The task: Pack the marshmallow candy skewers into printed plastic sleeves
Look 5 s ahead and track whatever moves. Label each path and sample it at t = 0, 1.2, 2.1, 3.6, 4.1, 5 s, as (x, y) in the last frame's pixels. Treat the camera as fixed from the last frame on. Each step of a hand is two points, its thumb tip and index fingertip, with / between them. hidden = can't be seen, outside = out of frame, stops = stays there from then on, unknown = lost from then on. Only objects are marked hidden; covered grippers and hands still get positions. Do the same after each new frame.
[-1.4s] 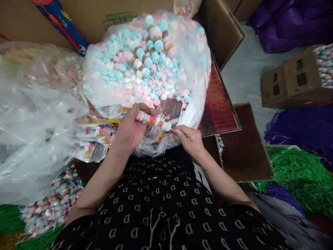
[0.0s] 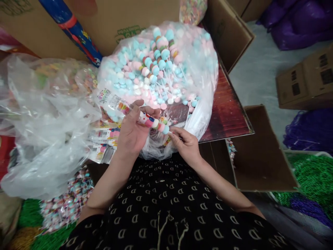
printed clear plastic sleeve: (127, 109) (133, 111) (134, 112) (138, 117) (137, 115) (146, 114)
left hand: (138, 104)/(142, 103) (145, 108)/(145, 106) (123, 100)/(132, 89) (132, 100)/(141, 108) (144, 105)/(147, 112) (156, 118)/(157, 118)
right hand: (169, 135)/(166, 133) (167, 135)/(168, 137) (166, 135)/(170, 137) (161, 134)/(164, 136) (163, 132)/(163, 134) (164, 130)/(163, 136)

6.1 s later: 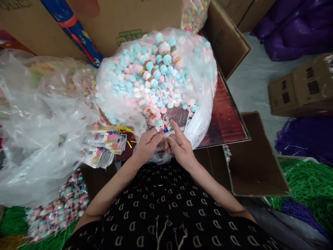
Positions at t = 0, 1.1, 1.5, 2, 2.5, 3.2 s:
pastel marshmallow skewer: (155, 119) (148, 119) (147, 118) (144, 120) (136, 122) (159, 128)
printed clear plastic sleeve: (152, 116) (145, 115) (144, 115) (142, 117) (134, 119) (161, 124)
left hand: (163, 131)/(161, 143) (160, 127)/(164, 135) (162, 129)/(169, 127) (159, 122)/(161, 119) (154, 128)/(153, 139) (156, 138)/(159, 134)
right hand: (167, 138)/(165, 121) (158, 138)/(156, 141) (162, 136)/(157, 136) (161, 138)/(157, 134) (166, 134)/(164, 132) (148, 135)/(154, 125)

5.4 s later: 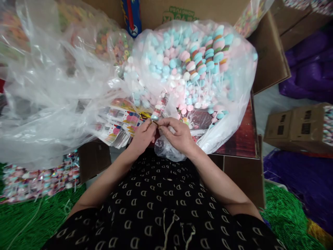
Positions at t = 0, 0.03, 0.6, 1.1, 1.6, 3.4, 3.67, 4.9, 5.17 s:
pastel marshmallow skewer: (158, 109) (159, 109) (165, 110) (168, 111) (178, 122) (180, 116) (181, 117) (176, 112) (177, 113)
printed clear plastic sleeve: (160, 106) (161, 106) (167, 107) (170, 109) (180, 120) (184, 112) (184, 112) (178, 109) (179, 111)
gold twist tie: (156, 123) (156, 124) (161, 123) (165, 124) hidden (173, 127) (173, 128) (171, 124) (172, 125)
left hand: (157, 121)/(154, 129) (157, 122)/(154, 130) (158, 120)/(157, 129) (164, 120)/(161, 131) (175, 126)/(168, 139) unknown
right hand: (161, 126)/(158, 124) (162, 126)/(157, 125) (163, 126)/(161, 123) (168, 126)/(165, 128) (170, 129)/(172, 132) (174, 128)/(176, 133) (175, 130)/(177, 135) (175, 128)/(170, 124) (175, 127)/(170, 126)

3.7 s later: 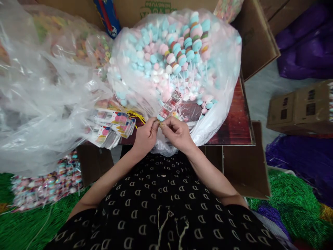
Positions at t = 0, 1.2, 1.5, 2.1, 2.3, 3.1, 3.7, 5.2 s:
pastel marshmallow skewer: (166, 111) (162, 107) (163, 108) (164, 108) (172, 121) (167, 117) (171, 128) (234, 157)
printed clear plastic sleeve: (169, 106) (163, 104) (164, 105) (166, 103) (173, 121) (167, 119) (170, 135) (234, 155)
gold twist tie: (160, 123) (158, 120) (159, 120) (160, 120) (162, 118) (177, 109) hidden hidden
right hand: (160, 125)/(163, 129) (163, 123)/(157, 119) (163, 122)/(158, 122) (160, 119)/(163, 124) (157, 121)/(163, 125) (182, 110)/(179, 114) (180, 112)/(179, 114) (236, 167)/(238, 169)

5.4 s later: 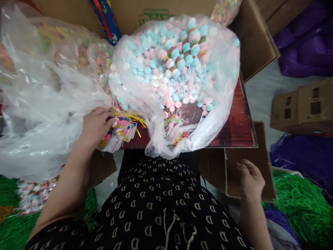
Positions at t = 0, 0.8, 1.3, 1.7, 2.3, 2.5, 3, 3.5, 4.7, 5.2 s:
printed clear plastic sleeve: hidden (108, 128) (142, 125) (163, 129) (168, 128) (169, 127) (169, 125) (168, 123) (149, 104) (143, 106)
pastel marshmallow skewer: hidden hidden hidden hidden hidden hidden hidden hidden (185, 51) (197, 48)
left hand: (116, 118)/(113, 119) (113, 118)/(113, 121) (138, 121)/(138, 121) (156, 133)/(154, 129) (160, 126)/(157, 131) (161, 126)/(156, 128) (164, 129)/(156, 133) (161, 124)/(157, 133) (136, 102)/(138, 117) (138, 98)/(134, 120)
right hand: (240, 164)/(240, 161) (217, 145)/(212, 143) (150, 136)/(151, 123) (172, 125)/(173, 131) (175, 126)/(178, 130) (179, 123)/(182, 131) (178, 124)/(178, 128) (175, 121)/(175, 125) (194, 63)/(194, 63) (210, 69)/(204, 73)

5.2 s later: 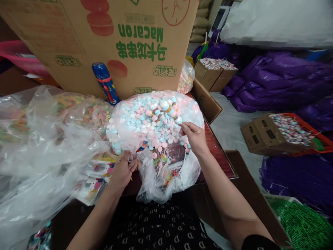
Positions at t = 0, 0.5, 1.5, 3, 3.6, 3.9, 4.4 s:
printed clear plastic sleeve: (136, 152) (144, 160) (150, 164) (159, 170) (161, 168) (159, 164) (152, 160)
pastel marshmallow skewer: (171, 112) (172, 156) (177, 165) (169, 170) (167, 168) (160, 164) (156, 164)
left hand: (132, 147)/(128, 165) (137, 154)/(134, 164) (141, 160)/(136, 173) (150, 166)/(142, 175) (145, 159)/(148, 155) (153, 161)/(154, 150) (161, 155)/(159, 155)
right hand: (181, 124)/(179, 125) (188, 160)/(184, 160) (193, 170)/(190, 170) (185, 173)/(184, 175) (178, 173)/(180, 174) (169, 172)/(169, 173) (166, 176)/(157, 176)

